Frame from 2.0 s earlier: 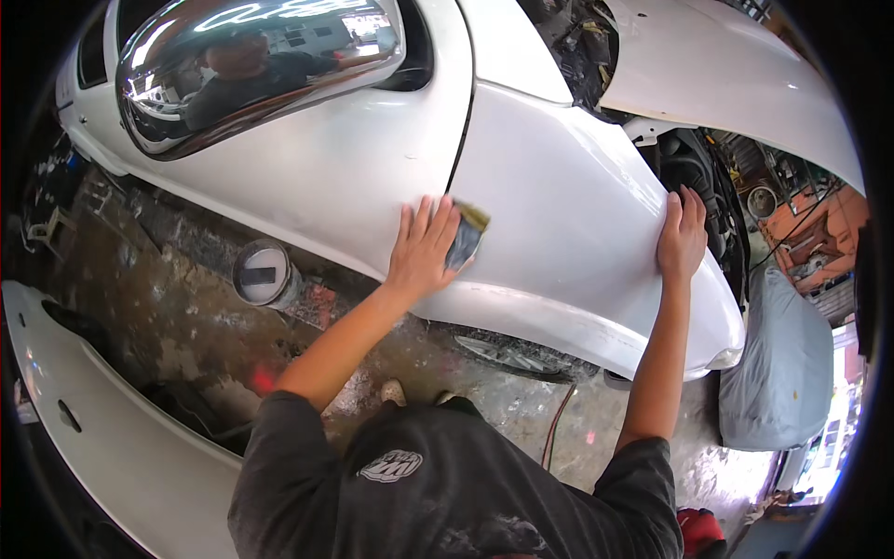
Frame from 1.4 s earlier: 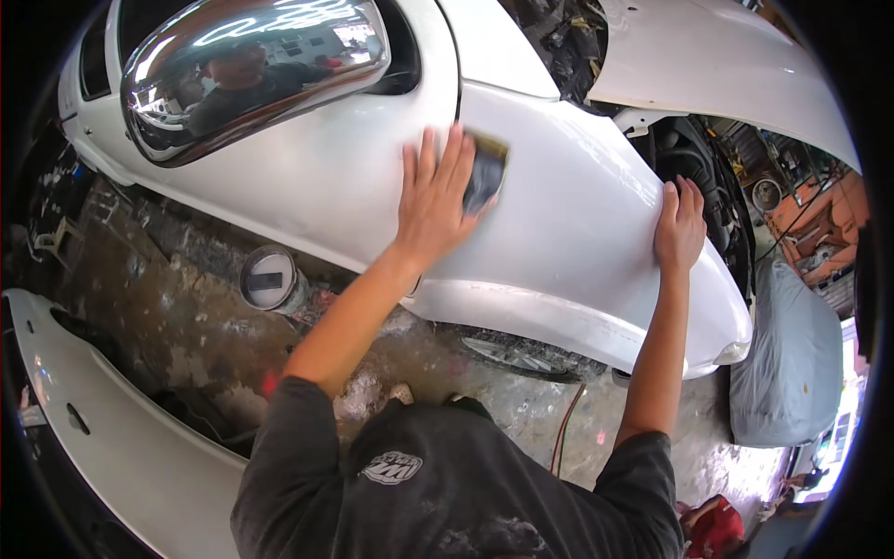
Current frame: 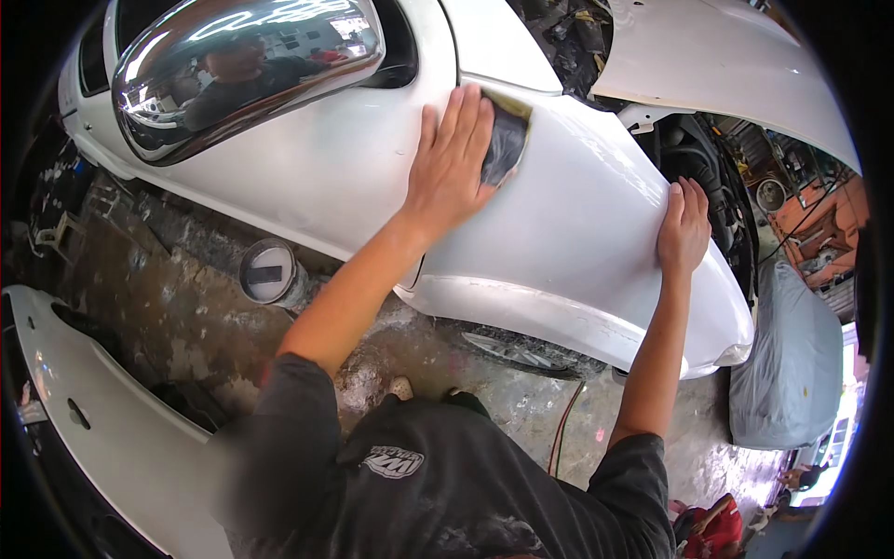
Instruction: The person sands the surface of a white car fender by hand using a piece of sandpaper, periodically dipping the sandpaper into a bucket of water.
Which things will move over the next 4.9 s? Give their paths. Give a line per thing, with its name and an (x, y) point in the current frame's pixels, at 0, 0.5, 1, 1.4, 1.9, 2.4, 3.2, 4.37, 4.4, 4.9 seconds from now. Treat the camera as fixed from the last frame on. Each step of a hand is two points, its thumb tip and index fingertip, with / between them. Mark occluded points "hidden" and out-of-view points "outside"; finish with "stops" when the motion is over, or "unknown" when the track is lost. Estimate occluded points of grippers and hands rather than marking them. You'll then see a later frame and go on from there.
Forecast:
dark folded sandpaper: (500, 138) (441, 283) (442, 272) (465, 249) (467, 224) (476, 186) (438, 272) (276, 300) (276, 293) (275, 275)
left hand: (506, 173)/(483, 106) (434, 306)/(434, 264) (433, 288)/(434, 249) (449, 269)/(457, 226) (462, 247)/(457, 198) (474, 214)/(460, 161) (433, 293)/(427, 256) (272, 296)/(278, 309) (274, 291)/(278, 305) (270, 285)/(270, 285)
right hand: (679, 189)/(682, 181) (681, 190)/(683, 183) (682, 188)/(683, 179) (683, 190)/(684, 181) (680, 187)/(683, 179) (678, 188)/(681, 180) (675, 187)/(676, 181) (689, 205)/(701, 192) (687, 208)/(704, 192) (425, 261)/(474, 256)

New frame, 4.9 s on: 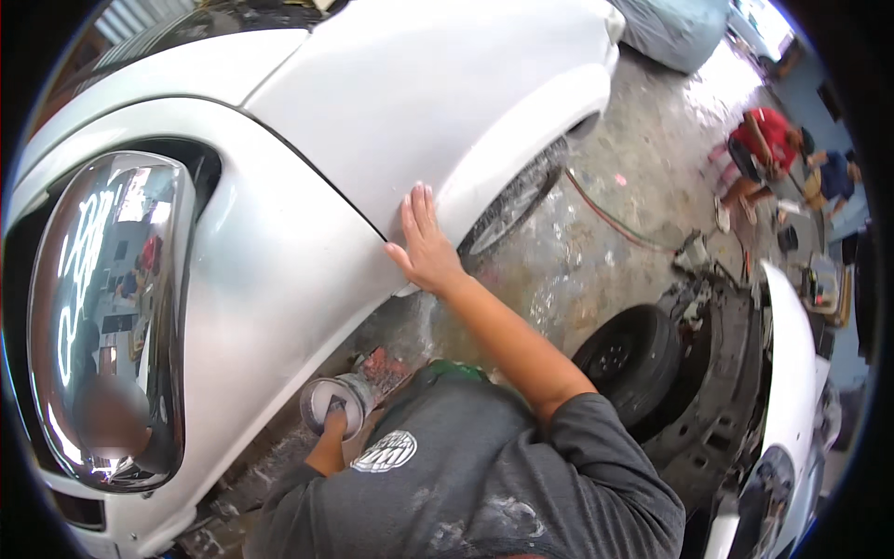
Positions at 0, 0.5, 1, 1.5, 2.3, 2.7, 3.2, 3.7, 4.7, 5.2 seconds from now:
dark folded sandpaper: (337, 407) (322, 405) (336, 393) (359, 371) (482, 189) (394, 212) (404, 218) (436, 169) (535, 74) (555, 71)
left hand: (344, 415)/(344, 415) (328, 408)/(325, 397) (351, 408)/(350, 402) (352, 384)/(357, 366) (228, 338)/(230, 317) (124, 377)/(130, 357) (140, 359)/(149, 350) (158, 362)/(166, 356) (339, 98)/(313, 86) (363, 98)/(318, 89)
right hand: (391, 246)/(408, 197) (498, 422)/(515, 406) (477, 474)/(487, 467) (383, 381)/(394, 358) (468, 200)/(488, 181) (375, 231)/(411, 197) (380, 239)/(418, 208) (413, 189)/(445, 167) (521, 77)/(536, 77) (549, 70)/(556, 76)

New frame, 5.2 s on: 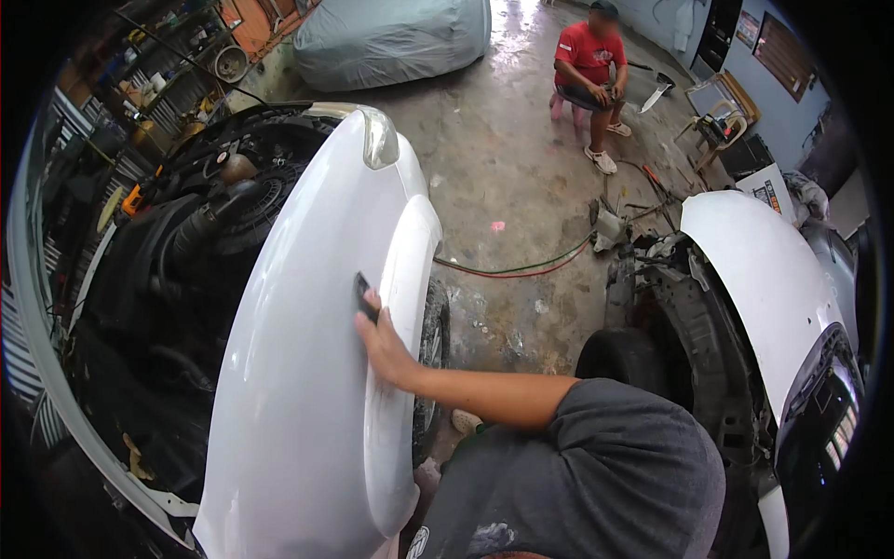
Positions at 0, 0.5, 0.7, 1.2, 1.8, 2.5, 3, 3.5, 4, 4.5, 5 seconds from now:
dark folded sandpaper: (365, 296) (366, 251) (399, 197) (403, 187) (387, 188) (363, 213) (391, 173) (382, 189) (388, 192) (386, 163) (376, 199)
left hand: outside (270, 554)/outside stops
right hand: (357, 315)/(370, 291) (358, 265)/(373, 251) (389, 200)/(396, 205) (392, 196)/(399, 198) (379, 193)/(391, 180) (362, 208)/(371, 189) (380, 175)/(383, 166) (379, 192)/(379, 185) (384, 186)/(381, 186) (387, 162)/(378, 173) (367, 206)/(375, 192)

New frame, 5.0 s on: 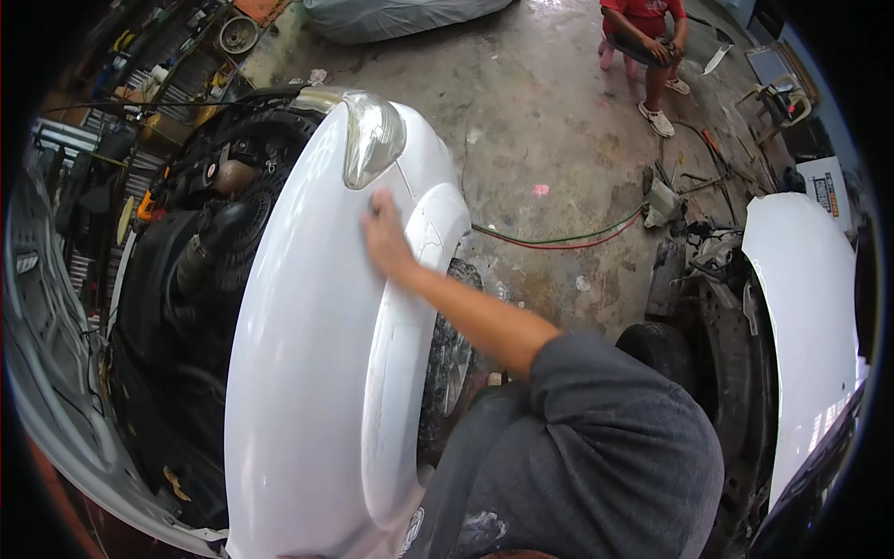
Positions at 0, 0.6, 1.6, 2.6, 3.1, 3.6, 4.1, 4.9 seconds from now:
dark folded sandpaper: (374, 210) (381, 197) (366, 244) (359, 230) (356, 230) (343, 260) (351, 245) (362, 223)
right hand: (363, 222)/(374, 198) (368, 209)/(387, 180) (362, 260)/(363, 218) (361, 257)/(351, 212) (355, 259)/(350, 212) (347, 272)/(340, 225) unknown

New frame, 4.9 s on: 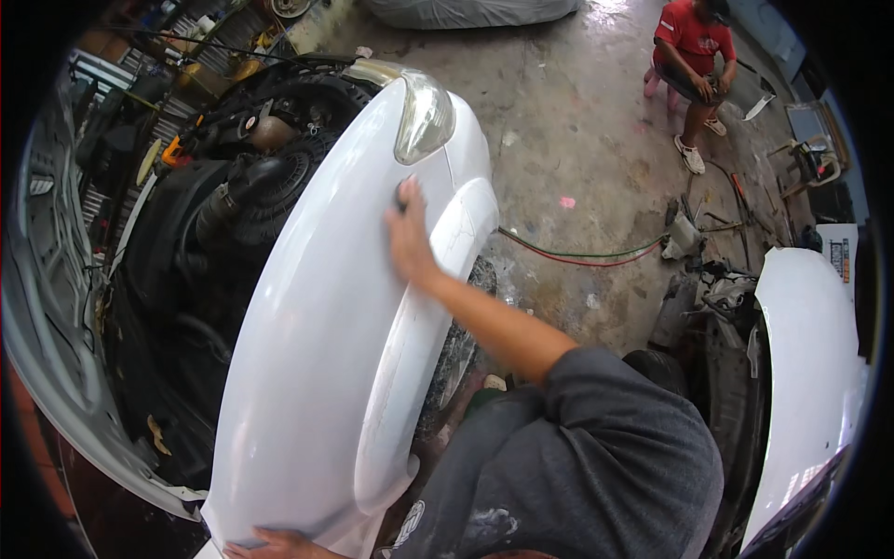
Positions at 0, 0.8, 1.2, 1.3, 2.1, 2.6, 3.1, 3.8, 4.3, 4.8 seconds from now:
dark folded sandpaper: (401, 200) (398, 235) (409, 231) (432, 197) (440, 177) (435, 192) (445, 182) (427, 190) (323, 250) (347, 236)
right hand: (385, 223)/(407, 188) (392, 250)/(416, 222) (405, 241)/(414, 228) (426, 207)/(435, 203) (435, 189)/(442, 182) (429, 197)/(436, 186) (436, 190)/(442, 178) (422, 215)/(432, 193) (340, 286)/(340, 230) (358, 264)/(359, 209)

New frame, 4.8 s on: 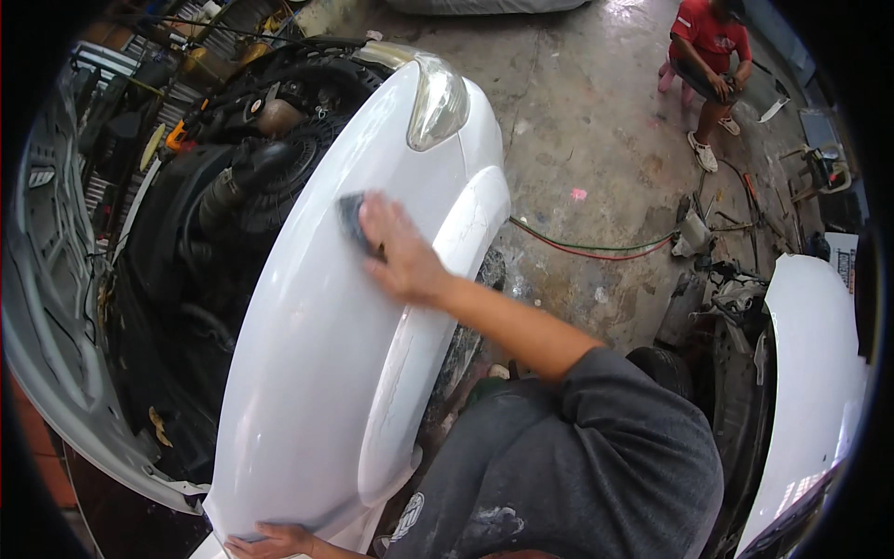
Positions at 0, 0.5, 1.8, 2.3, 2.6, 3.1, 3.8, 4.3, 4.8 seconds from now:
dark folded sandpaper: (358, 224) (391, 162) (572, 281) (661, 212) (673, 220) (696, 213) (653, 205) (663, 204) (668, 205)
left hand: (254, 524)/(229, 538) (254, 520)/(228, 534) (383, 337)/(347, 289) (445, 222)/(427, 170) (469, 213)/(450, 165) (477, 210)/(459, 163) (470, 233)/(452, 198) (472, 192)/(457, 160) (476, 197)/(458, 158)
right hand: (368, 254)/(371, 196) (384, 208)/(396, 156) (576, 305)/(566, 271) (669, 226)/(658, 210) (683, 233)/(671, 223) (702, 225)/(690, 217) (662, 216)/(649, 207) (673, 216)/(661, 203) (678, 217)/(665, 203)

